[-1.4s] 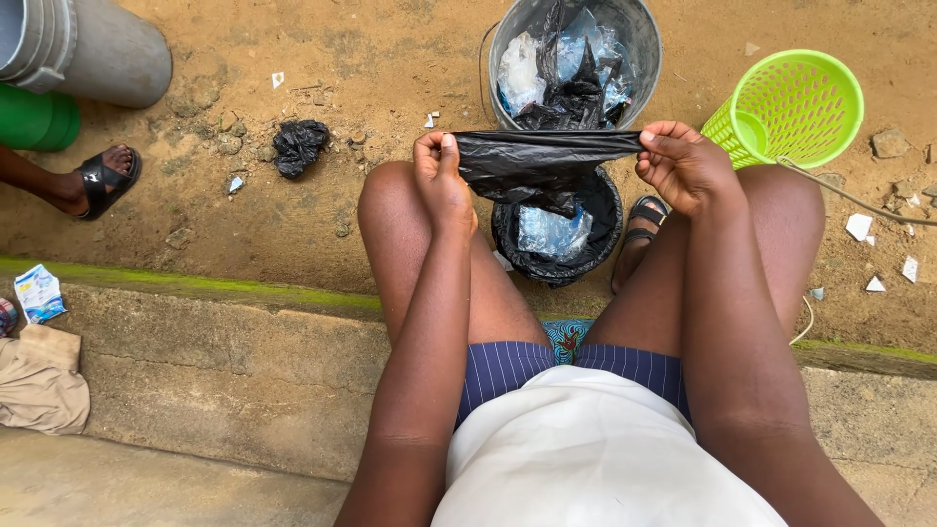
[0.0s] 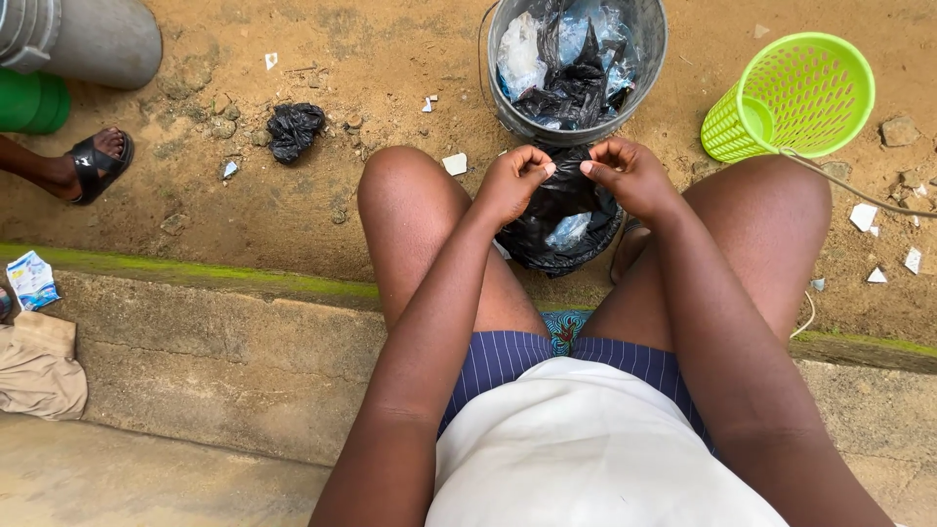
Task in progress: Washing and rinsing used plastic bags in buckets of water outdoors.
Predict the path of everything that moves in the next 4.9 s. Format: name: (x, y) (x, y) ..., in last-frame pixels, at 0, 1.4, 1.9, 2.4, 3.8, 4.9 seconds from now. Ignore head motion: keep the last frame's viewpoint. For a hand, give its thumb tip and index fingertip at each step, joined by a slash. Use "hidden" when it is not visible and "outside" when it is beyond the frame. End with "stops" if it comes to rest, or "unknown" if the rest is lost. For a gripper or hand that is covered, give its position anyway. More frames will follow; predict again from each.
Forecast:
black plastic bag: (565, 187) (560, 212) (559, 215) (557, 216) (572, 113) outside
left hand: (554, 170)/(551, 169) (562, 184)/(561, 181) (564, 182)/(563, 182) (561, 183)/(558, 183) (562, 50)/(566, 52) outside
right hand: (583, 170)/(588, 160) (566, 185)/(570, 183) (569, 186)/(568, 180) (567, 191)/(565, 182) (597, 51)/(594, 56) outside

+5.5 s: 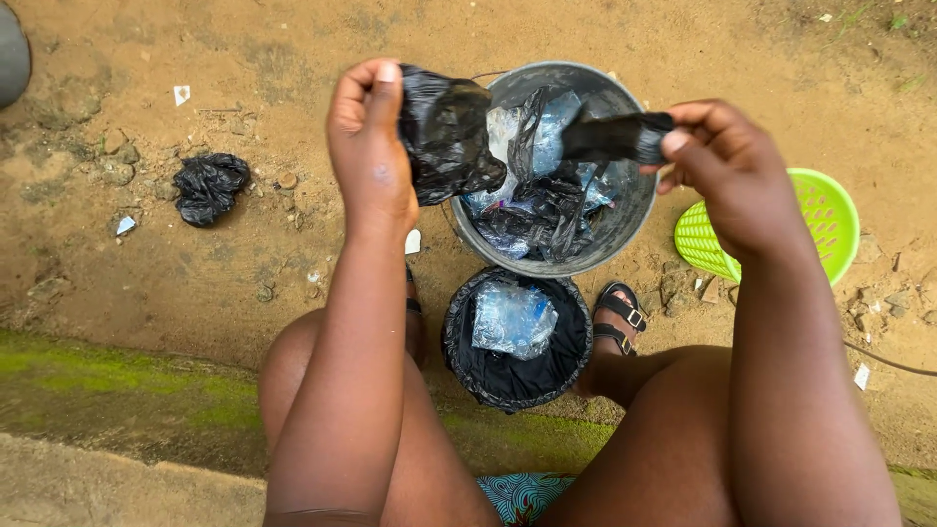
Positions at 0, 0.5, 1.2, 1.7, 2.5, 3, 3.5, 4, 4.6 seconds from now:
black plastic bag: (444, 135) (557, 191) (600, 174) (601, 188) (569, 205) (574, 207) (582, 189) (590, 220) (579, 219)
left hand: (390, 70)/(398, 74) (554, 161)/(553, 160) (558, 191)/(546, 151) (534, 170)/(531, 156) (512, 124)/(508, 119) (533, 139)/(526, 131) (528, 147)/(519, 151) (588, 198)/(588, 157) (562, 186)/(559, 184)
right hand: (673, 141)/(669, 128) (584, 202)/(600, 141) (649, 159)/(657, 159) (678, 162)/(679, 122) (644, 166)/(649, 159) (630, 172)/(633, 158) (639, 160)/(644, 157) (603, 190)/(604, 183) (693, 153)/(710, 119)

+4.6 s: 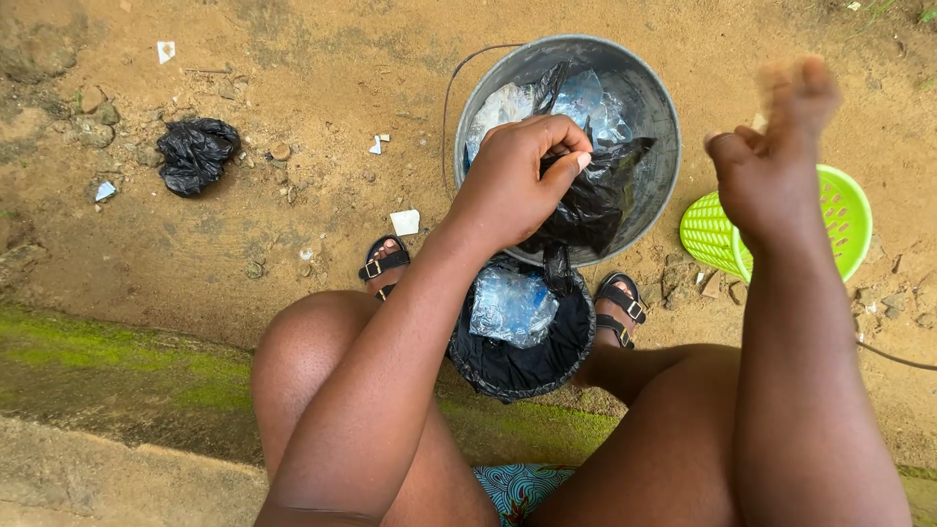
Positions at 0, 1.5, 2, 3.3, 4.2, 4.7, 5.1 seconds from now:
black plastic bag: (597, 193) (594, 209) (602, 205) (611, 113) (729, 101) (745, 105) (757, 108)
left hand: (582, 157)/(579, 155) (583, 174)/(582, 173) (590, 172)/(591, 168) (504, 71)/(517, 69) (289, 53)/(299, 38) (434, 50)/(437, 43) (522, 178)/(529, 152)
right hand: (717, 129)/(738, 94) (595, 186)/(605, 178) (606, 178)/(611, 181) (747, 84)/(744, 101) unknown

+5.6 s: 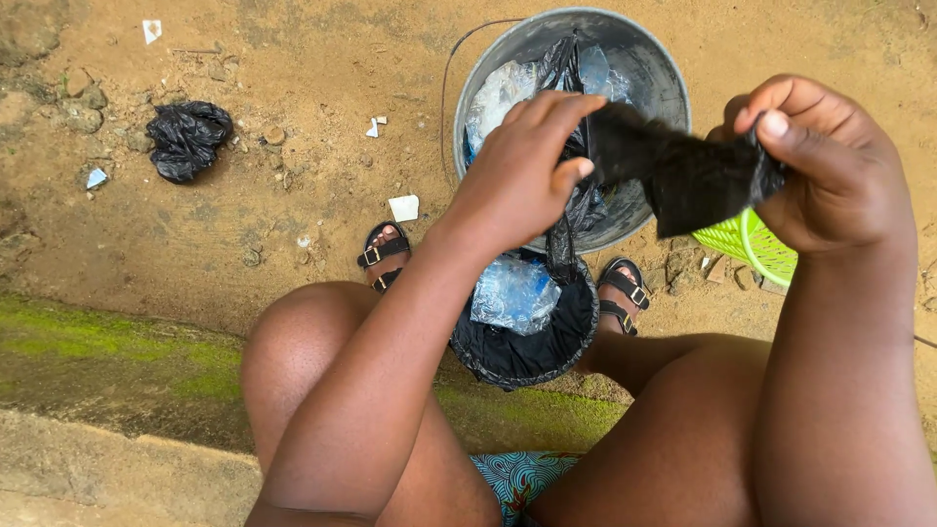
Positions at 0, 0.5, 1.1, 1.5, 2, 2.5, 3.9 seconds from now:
black plastic bag: (688, 164) (644, 131) (653, 155) (645, 142) (602, 161) (617, 180) (609, 189)
left hand: (580, 164)/(588, 102) (584, 146)/(579, 140) (600, 205)/(597, 197) (590, 178)/(598, 130) (592, 112)/(602, 112) (610, 144)/(617, 138) (604, 150)/(601, 144)
right hand: (771, 126)/(762, 139) (826, 59)/(772, 68) (713, 100)/(672, 93) (674, 133)/(684, 111) (649, 160)/(629, 138) (650, 144)/(657, 129) (620, 156)/(623, 146)

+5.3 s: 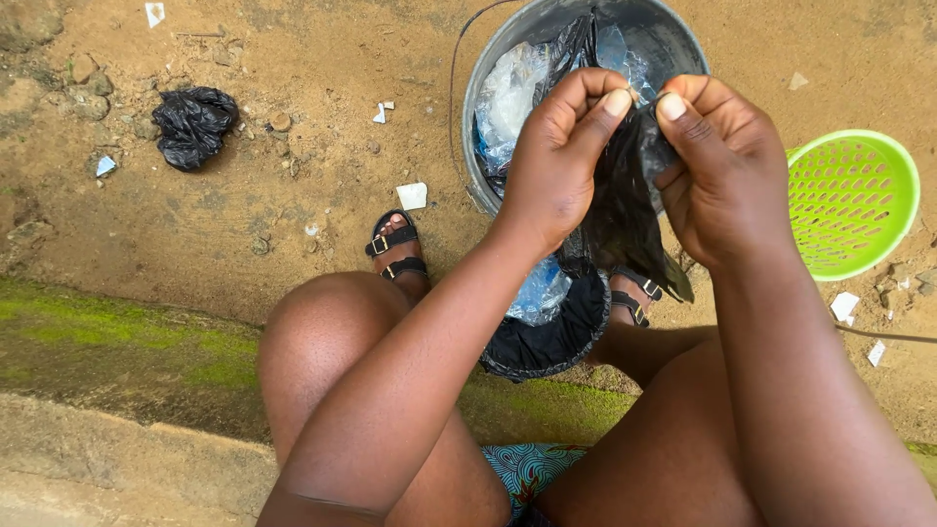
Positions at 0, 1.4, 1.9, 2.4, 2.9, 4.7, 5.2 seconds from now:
black plastic bag: (630, 198) (622, 50) (664, 35) (686, 109) (641, 107) (639, 128) (639, 128)
left hand: (623, 101)/(636, 101) outside outside outside (546, 97)/(559, 72) (585, 101)/(566, 85) (592, 138)/(565, 121)

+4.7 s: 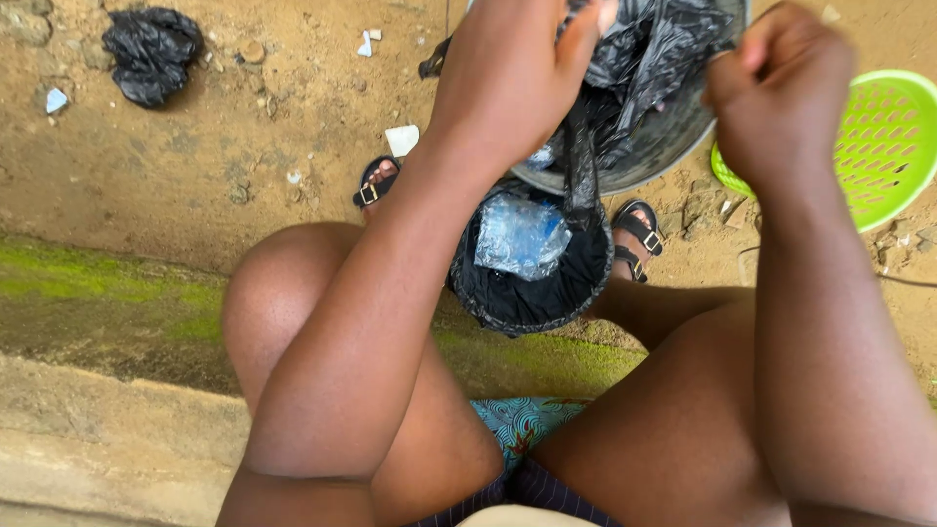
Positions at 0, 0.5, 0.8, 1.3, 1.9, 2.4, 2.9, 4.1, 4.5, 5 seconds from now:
clear plastic sachet with blue print: (520, 237) (520, 237) (553, 222) (574, 173) (631, 37) outside outside outside outside outside
left hand: (607, 22)/(585, 4) (610, 72)/(579, 54) unknown
right hand: (709, 64)/(738, 85) (520, 245)/(516, 237) (518, 283)/(508, 253) (511, 242)/(508, 232) (691, 56)/(688, 36) outside outside outside outside outside

